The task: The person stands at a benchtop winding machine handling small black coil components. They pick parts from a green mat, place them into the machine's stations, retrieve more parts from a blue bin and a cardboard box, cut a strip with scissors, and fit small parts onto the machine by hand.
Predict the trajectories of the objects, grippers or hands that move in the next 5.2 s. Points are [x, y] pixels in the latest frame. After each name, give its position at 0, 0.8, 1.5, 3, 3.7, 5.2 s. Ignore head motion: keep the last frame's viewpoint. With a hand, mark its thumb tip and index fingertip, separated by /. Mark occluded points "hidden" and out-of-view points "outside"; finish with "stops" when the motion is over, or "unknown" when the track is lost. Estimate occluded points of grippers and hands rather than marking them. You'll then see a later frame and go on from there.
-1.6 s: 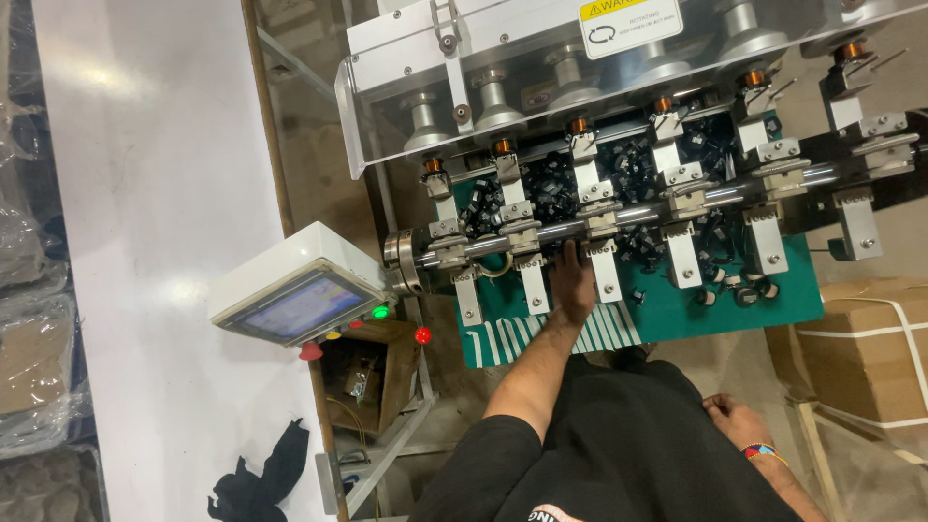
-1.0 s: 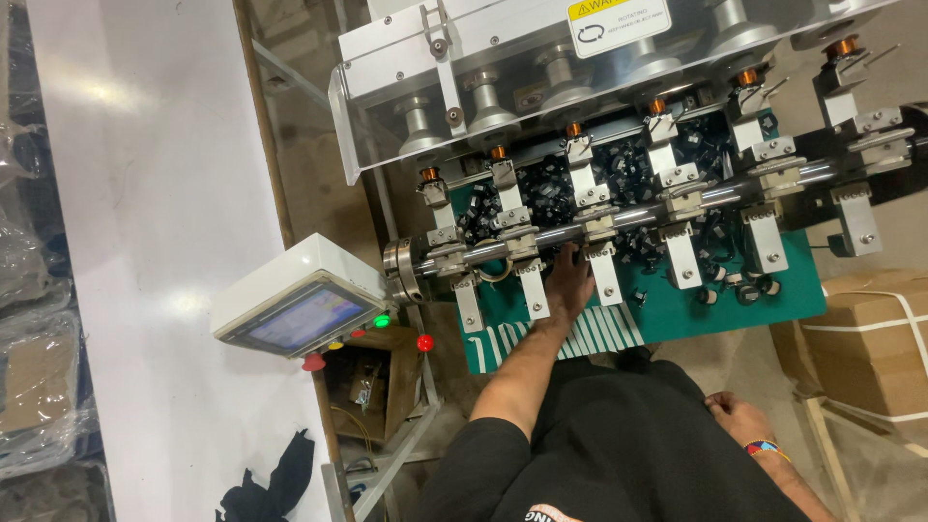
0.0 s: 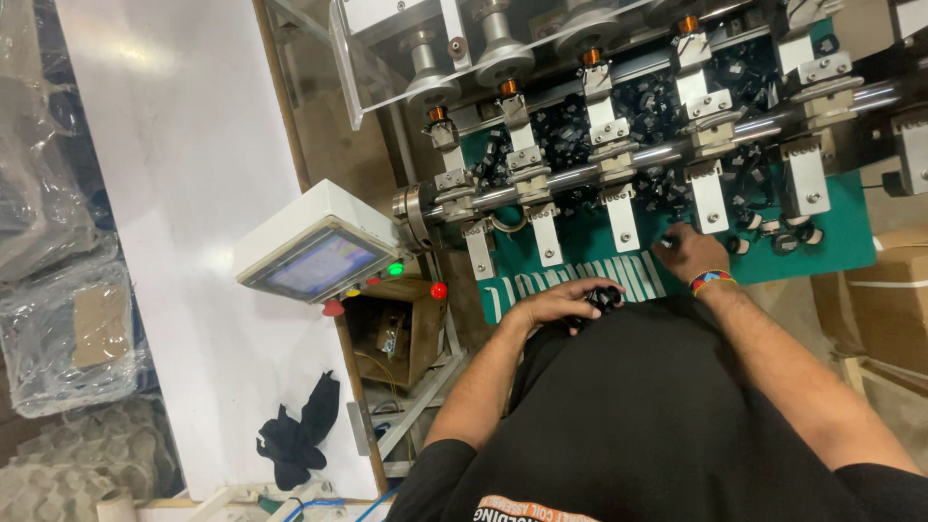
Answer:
handful of black bobbins: [599, 302] [678, 281] [778, 299] [698, 302] [690, 308] [624, 284]
black plastic bobbin: hidden hidden [824, 246] [896, 190] stops
black plastic bobbin: hidden hidden hidden [791, 281] [789, 221] [804, 220]
left hand: [593, 315]/[617, 291] [694, 252]/[701, 262] [793, 264]/[800, 273] [711, 256]/[724, 275] [695, 261]/[702, 277] [644, 283]/[626, 254]
right hand: [649, 241]/[667, 227] [728, 268]/[726, 242] [815, 261]/[803, 242] [742, 290]/[765, 269] [770, 220]/[765, 213] [707, 229]/[684, 235]

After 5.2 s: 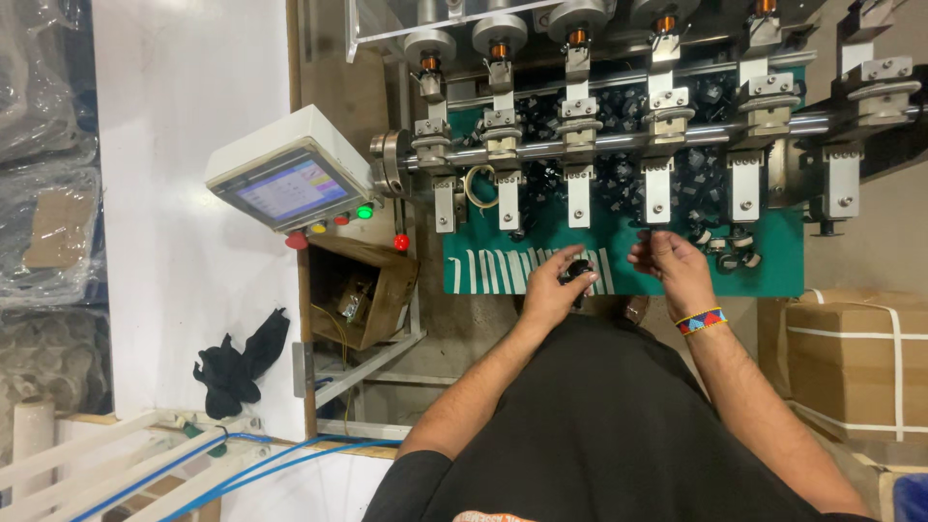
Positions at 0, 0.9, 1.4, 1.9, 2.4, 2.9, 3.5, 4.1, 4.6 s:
handful of black bobbins: [576, 273] [520, 299] [501, 285] [485, 290] [465, 278] [452, 268] [451, 242] stops
left hand: [593, 274]/[583, 246] [528, 285]/[538, 276] [521, 267]/[526, 267] [492, 270]/[511, 275] [504, 287]/[487, 270] [465, 279]/[457, 257] [463, 272]/[461, 267] [474, 338]/[463, 342] [496, 313]/[493, 324]
right hand: [659, 234]/[640, 239] [603, 240]/[592, 243] [595, 243]/[582, 246] [536, 252]/[531, 251] [529, 249]/[517, 252] [482, 276]/[479, 267] [475, 242]/[472, 243] [599, 266]/[625, 240] [667, 266]/[697, 236]

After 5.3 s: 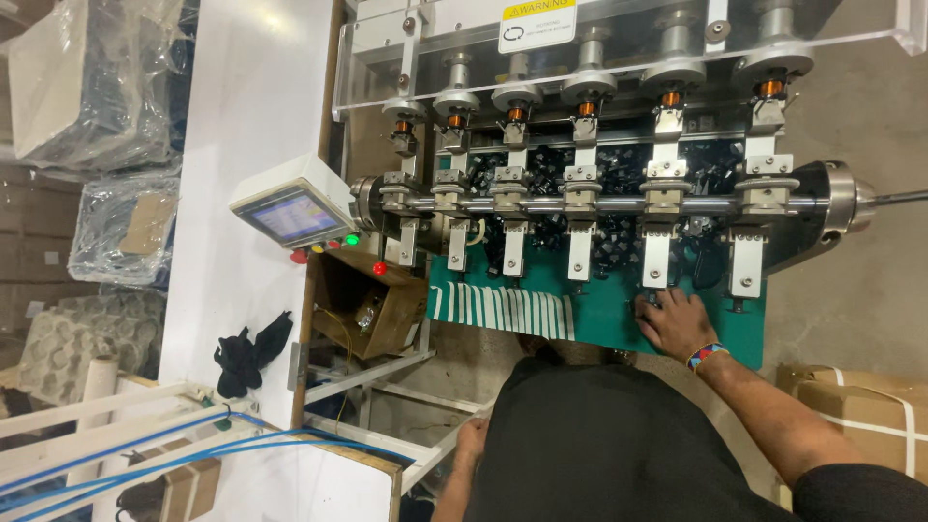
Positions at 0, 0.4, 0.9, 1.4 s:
left hand: [497, 405]/[495, 413] [505, 413]/[502, 419] [498, 421]/[496, 421] [474, 438]/[474, 437]
right hand: [642, 324]/[641, 305] [645, 329]/[636, 303] [643, 302]/[640, 281] [549, 313]/[556, 296]

